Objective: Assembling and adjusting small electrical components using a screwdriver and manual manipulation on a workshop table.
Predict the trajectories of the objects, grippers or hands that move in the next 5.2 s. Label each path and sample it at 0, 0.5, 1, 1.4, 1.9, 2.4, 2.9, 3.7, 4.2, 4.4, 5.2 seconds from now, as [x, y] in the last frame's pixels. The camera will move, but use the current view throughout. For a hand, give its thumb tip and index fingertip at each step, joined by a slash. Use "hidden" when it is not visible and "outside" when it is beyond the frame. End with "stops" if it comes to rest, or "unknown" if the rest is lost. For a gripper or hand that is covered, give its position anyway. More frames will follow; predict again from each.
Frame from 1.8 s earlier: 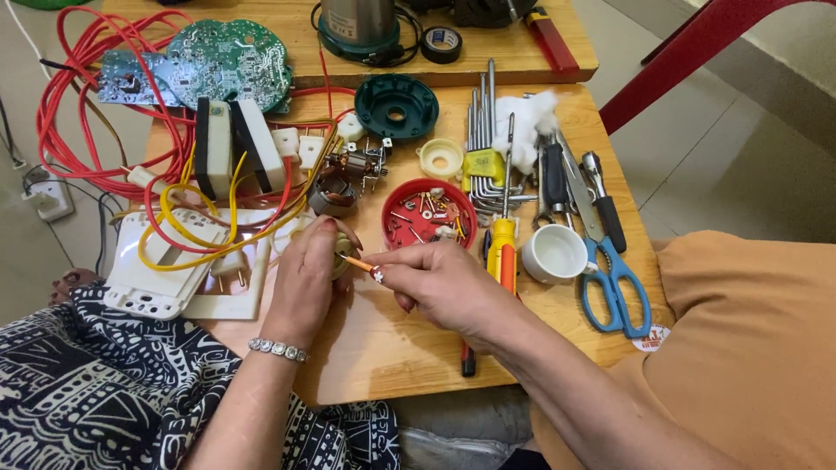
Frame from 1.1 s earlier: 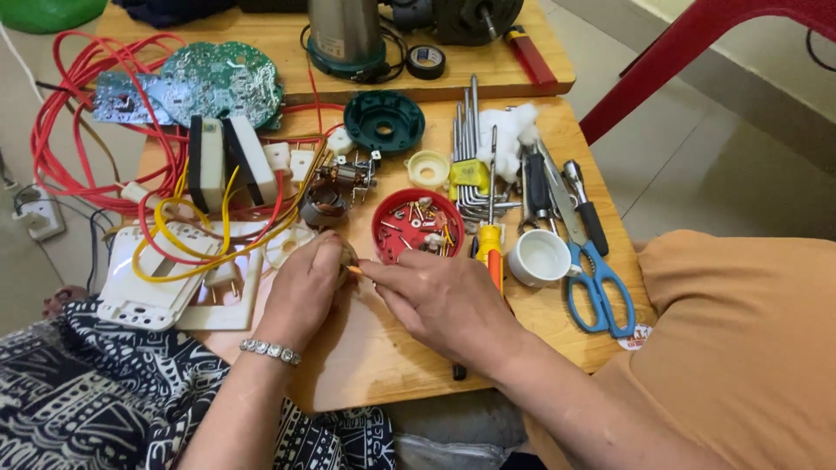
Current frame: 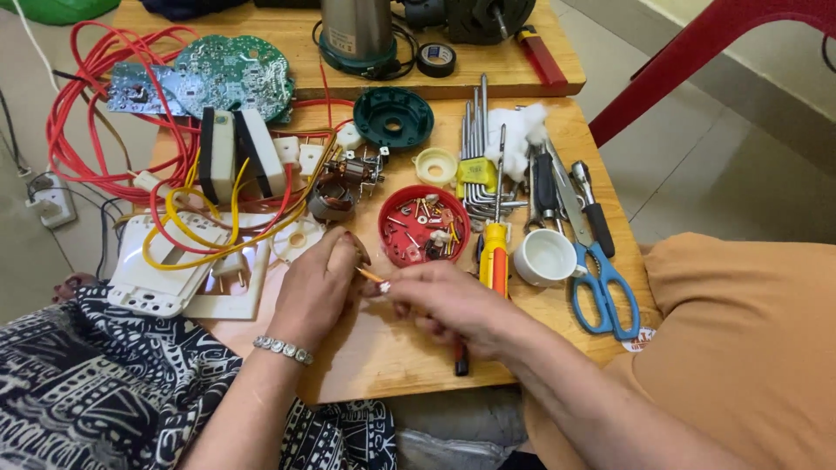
orange tester screwdriver: [378, 278] [375, 286] [371, 278] [398, 288] [397, 286] stops
round cream plastic lamp socket: [353, 261] [356, 265] [348, 262] [342, 259] [333, 249] [339, 248] [339, 250] [338, 247] [347, 247] stops
left hand: [352, 245]/[366, 264] [351, 254]/[366, 275] [346, 250]/[358, 268] [335, 242]/[345, 237] [304, 216]/[355, 233] [309, 215]/[355, 236] [318, 233]/[358, 235] [320, 233]/[357, 232] [324, 220]/[358, 222] [326, 225]/[356, 214] [332, 223]/[356, 211]
right hand: [392, 292]/[386, 303] [382, 296]/[371, 301] [392, 287]/[374, 284] [398, 291]/[378, 272] [387, 267]/[371, 258] [393, 264]/[377, 257] [391, 264]/[378, 258] [389, 263]/[375, 258] [392, 257]/[379, 255] [393, 256]/[376, 252] [389, 261]/[377, 262]

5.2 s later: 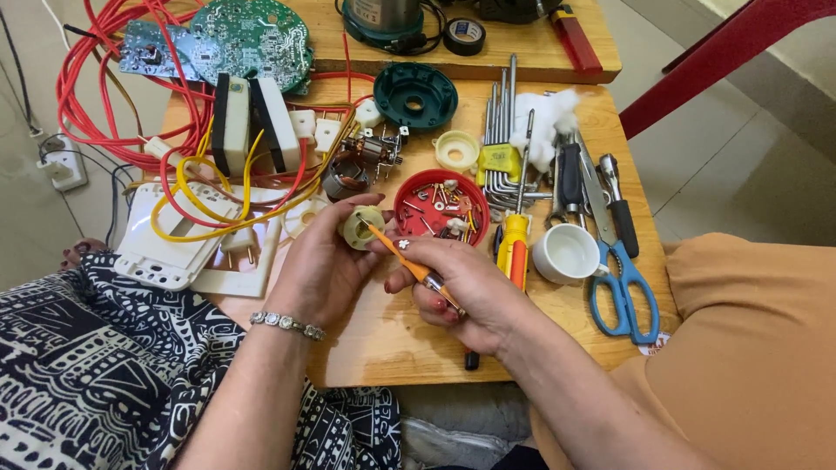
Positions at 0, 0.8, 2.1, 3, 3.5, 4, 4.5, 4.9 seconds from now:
round cream plastic lamp socket: [363, 227] [359, 228] [359, 228] [360, 227] [362, 228] [347, 234] [347, 234] [353, 230]
left hand: [347, 204]/[371, 193] [344, 203]/[373, 196] [344, 203]/[373, 198] [346, 210]/[379, 206] [348, 212]/[382, 206] [345, 207]/[369, 206] [347, 218]/[374, 199] [349, 212]/[372, 200]
right hand: [406, 247]/[392, 246] [405, 245]/[411, 253] [400, 247]/[407, 255] [406, 246]/[410, 254] [406, 247]/[403, 255] [395, 251]/[399, 259] [400, 251]/[408, 263] [415, 260]/[403, 250]

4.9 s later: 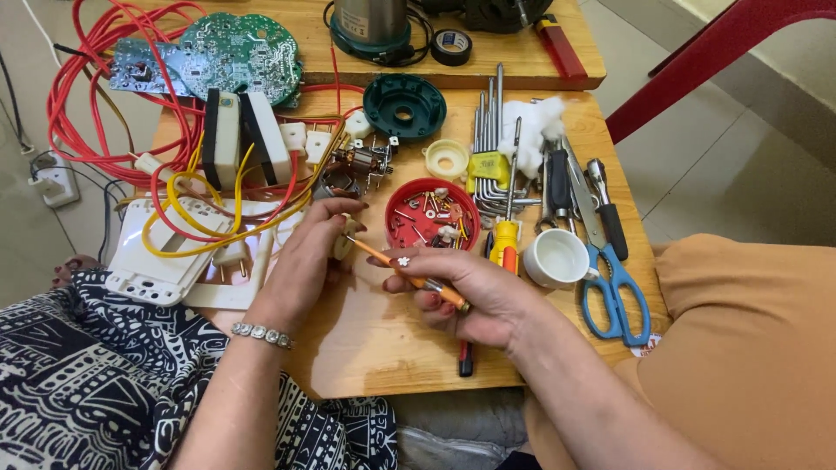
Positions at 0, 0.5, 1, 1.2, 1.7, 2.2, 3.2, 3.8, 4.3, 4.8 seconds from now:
orange tester screwdriver: [406, 272] [409, 267] [398, 267] [396, 265] [392, 271] [385, 267] [381, 273] [380, 255] stops
round cream plastic lamp socket: [344, 239] [343, 242] [346, 244] [350, 245] [353, 256] [350, 253] hidden [339, 247] [346, 253] [349, 253]
left hand: [339, 221]/[362, 208] [340, 208]/[367, 213] [336, 223]/[365, 229] [341, 227]/[365, 235] [343, 239]/[366, 252] [339, 237]/[363, 248] [344, 262]/[359, 282] [319, 221]/[362, 230] [323, 217]/[371, 240] [327, 216]/[373, 239]
right hand: [406, 267]/[393, 258] [412, 261]/[396, 251] [404, 267]/[391, 257] [403, 266]/[389, 259] [404, 275]/[388, 269] [395, 271]/[381, 272] [401, 283]/[382, 271] [401, 262]/[381, 258] [397, 265]/[386, 287] [398, 265]/[386, 288]

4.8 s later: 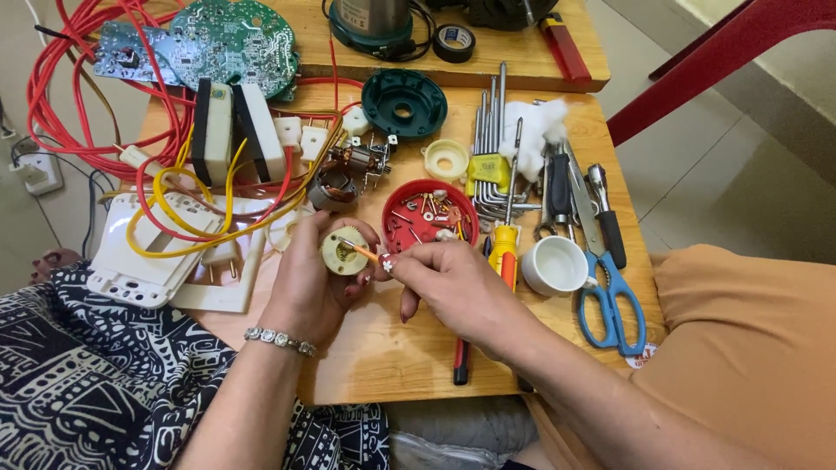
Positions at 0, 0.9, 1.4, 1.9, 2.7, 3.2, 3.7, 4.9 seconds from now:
orange tester screwdriver: [378, 258] [379, 260] [377, 257] [377, 261] [383, 267] [406, 245] [386, 257] [385, 259]
left hand: [323, 211]/[370, 236] [330, 205]/[371, 237] [342, 221]/[376, 244] [346, 227]/[376, 252] [347, 246]/[356, 271] [322, 204]/[347, 210] [295, 194]/[352, 218] [314, 207]/[359, 233]
right hand: [395, 265]/[382, 287] [398, 265]/[379, 279] [398, 265]/[403, 296] [400, 269]/[406, 302] [402, 280]/[399, 281] [411, 263]/[393, 241] [394, 275]/[381, 259] [394, 272]/[381, 267]

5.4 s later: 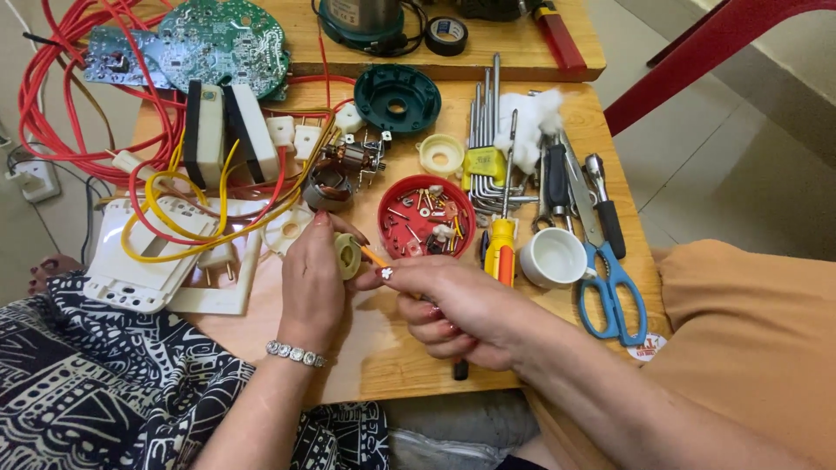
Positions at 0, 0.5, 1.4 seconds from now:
round cream plastic lamp socket: [346, 256] [349, 256] [325, 241]
left hand: [318, 219]/[360, 240] [316, 218]/[353, 236] [292, 203]/[340, 227]
right hand: [391, 274]/[365, 277] [387, 283]/[373, 288] [384, 271]/[374, 292]

